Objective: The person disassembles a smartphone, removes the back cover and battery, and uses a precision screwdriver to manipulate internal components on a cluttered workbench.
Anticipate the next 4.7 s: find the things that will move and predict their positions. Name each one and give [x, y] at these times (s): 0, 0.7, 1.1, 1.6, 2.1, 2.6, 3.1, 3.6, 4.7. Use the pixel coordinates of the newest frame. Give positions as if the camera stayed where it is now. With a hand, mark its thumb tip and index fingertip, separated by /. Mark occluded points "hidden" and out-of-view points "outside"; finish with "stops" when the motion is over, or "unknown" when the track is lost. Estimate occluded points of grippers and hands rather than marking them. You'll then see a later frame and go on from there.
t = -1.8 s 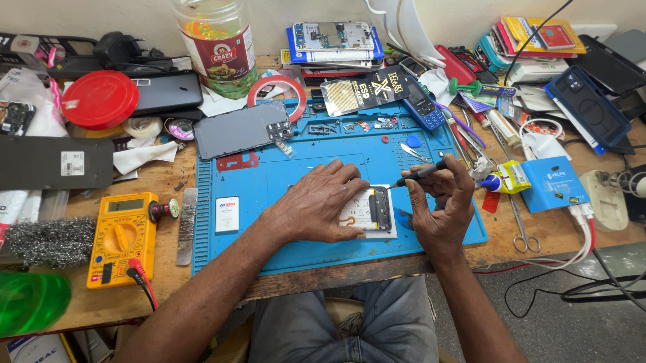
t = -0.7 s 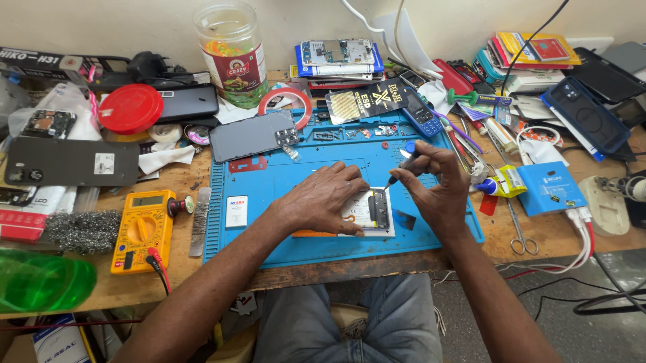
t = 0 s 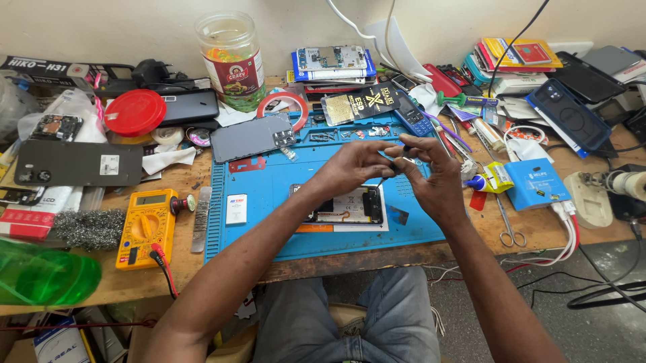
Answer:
black precision screwdriver: [396, 163] [393, 160] [397, 164] [398, 162] [403, 158] [432, 146] [406, 158] [395, 165] [384, 164]
left hand: [393, 171]/[402, 146] [393, 178]/[399, 139] [389, 184]/[393, 139] [392, 187]/[397, 145] [370, 181]/[373, 175] [351, 150]/[350, 148] [351, 165]/[353, 158] [351, 239]/[353, 189] [376, 175]/[390, 146]
right hand: [393, 166]/[403, 140] [385, 165]/[391, 136] [387, 172]/[398, 140] [389, 175]/[402, 132] [392, 170]/[426, 118] [414, 150]/[471, 116] [393, 162]/[430, 121] [382, 172]/[403, 135] [373, 177]/[384, 140]

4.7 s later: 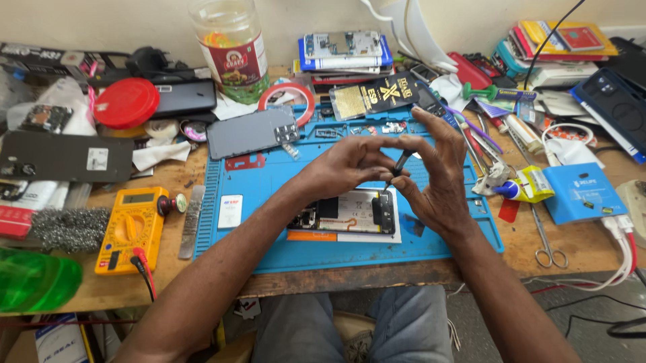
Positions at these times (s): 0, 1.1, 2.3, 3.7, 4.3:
black precision screwdriver: [400, 164] [403, 164] [401, 163] [427, 141] [427, 147]
left hand: [390, 176]/[407, 143] [401, 178]/[406, 149] [393, 183]/[401, 138] [360, 170]/[367, 152] [329, 244]/[331, 182]
right hand: [386, 180]/[401, 136] [408, 181]/[408, 133] [394, 179]/[401, 137] [416, 148]/[444, 109] [417, 147]/[417, 118]

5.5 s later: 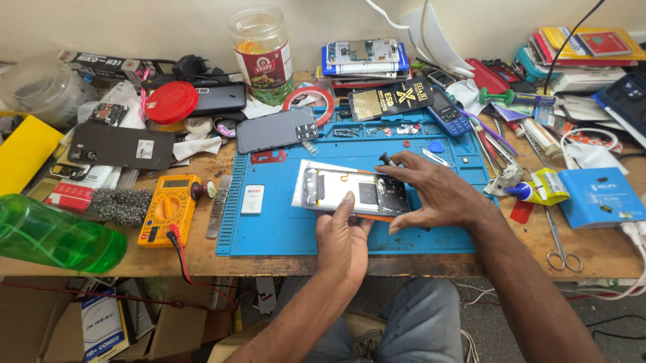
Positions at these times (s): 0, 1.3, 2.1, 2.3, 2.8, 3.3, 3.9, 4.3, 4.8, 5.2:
black precision screwdriver: [388, 160] [397, 184] [391, 190] [391, 191] [391, 194] [379, 189] [377, 192] [377, 191] [380, 193] [382, 192]
opened smartphone with exposed battery: [355, 193] [341, 203] stops
flat white and orange package: [351, 202] [346, 221] stops
left hand: [350, 197]/[346, 190] [379, 210]/[391, 178] [380, 211]/[390, 182] [378, 212]/[390, 184] [375, 210]/[390, 185] [374, 213]/[394, 174] [375, 207]/[395, 167] [384, 212]/[399, 178] [380, 213]/[387, 192] [380, 220]/[384, 195]
right hand: [391, 230]/[379, 167] [383, 200]/[407, 162] [379, 204]/[401, 172] [380, 206]/[401, 175] [377, 211]/[403, 180] [372, 203]/[383, 168] [378, 208]/[379, 172] [390, 209]/[380, 169] [397, 211]/[388, 172] [396, 211]/[387, 173]

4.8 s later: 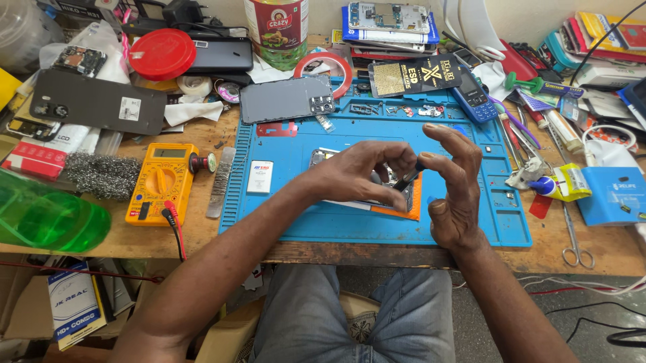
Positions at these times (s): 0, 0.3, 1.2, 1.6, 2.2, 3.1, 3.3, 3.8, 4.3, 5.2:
black precision screwdriver: [407, 178] [408, 178] [414, 181] [425, 168] [477, 146] [428, 177] [428, 177] [423, 179] [419, 180] [426, 178]
left hand: [402, 199]/[408, 177] [399, 206]/[402, 179] [392, 199]/[388, 178] [380, 188]/[386, 183] [396, 145]/[397, 143] [366, 218]/[393, 165] [367, 216]/[393, 163] [375, 217]/[405, 163] [408, 213]/[446, 151] [413, 200]/[439, 176]
right hand: [433, 201]/[420, 157] [432, 201]/[419, 157] [397, 194]/[430, 155] [406, 185]/[449, 138] [451, 155]/[525, 132] [413, 191]/[447, 156] [412, 191]/[444, 156] [407, 195]/[435, 168] [427, 199]/[437, 159] [449, 203]/[438, 160]

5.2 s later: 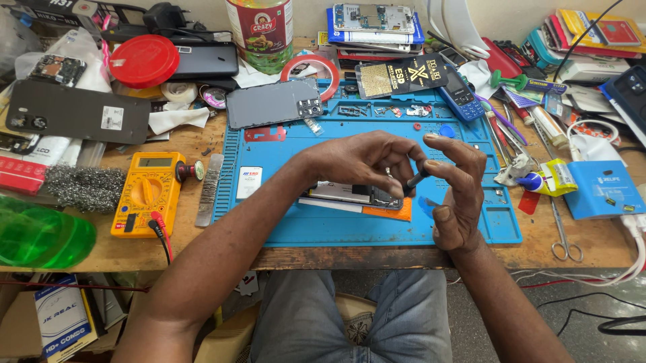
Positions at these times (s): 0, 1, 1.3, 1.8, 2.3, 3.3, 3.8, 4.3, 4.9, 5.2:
black precision screwdriver: [415, 179] [417, 178] [417, 178] [425, 170] [430, 171] [460, 168] [478, 165] [476, 166] [461, 165] [460, 164]
left hand: [403, 202]/[428, 176] [401, 198]/[419, 168] [402, 201]/[416, 167] [385, 185]/[389, 172] [384, 197]/[390, 191] [384, 196]/[375, 196] [387, 201]/[379, 196] [373, 190]/[374, 187] [384, 205]/[377, 190] [374, 191]/[377, 185]
right hand: [438, 204]/[426, 161] [434, 204]/[432, 159] [404, 200]/[433, 160] [409, 186]/[447, 146] [410, 187]/[458, 142] [440, 173]/[500, 151] [457, 170]/[521, 152] [453, 170]/[513, 144] [444, 170]/[498, 138] [442, 168]/[496, 136]

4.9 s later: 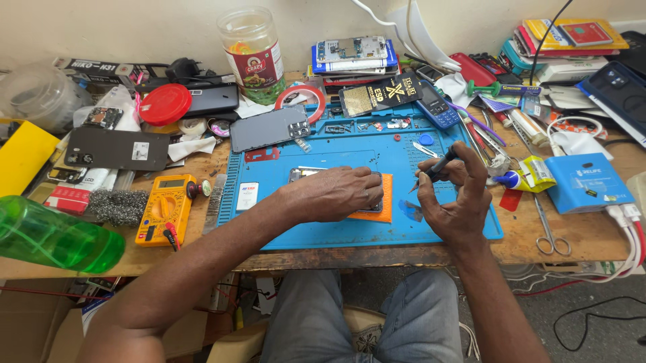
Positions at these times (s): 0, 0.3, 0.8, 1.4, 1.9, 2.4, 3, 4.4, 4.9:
black precision screwdriver: [434, 169] [433, 169] [430, 169] [427, 171] [428, 168] [409, 181] [403, 185] [400, 186] [398, 187]
left hand: [372, 213]/[366, 200] [363, 200]/[366, 195] [351, 200]/[359, 198] [368, 211]/[364, 201] [356, 160]/[363, 152] [368, 189]/[373, 169] [364, 219]/[378, 180] [400, 200]/[407, 190] [396, 203]/[410, 193]
right hand: [422, 176]/[460, 142] [420, 174]/[457, 140] [418, 175]/[451, 140] [415, 178]/[447, 141] [414, 179]/[446, 140] [398, 193]/[429, 154] [392, 202]/[415, 164] [398, 200]/[403, 167] [403, 194]/[406, 166]

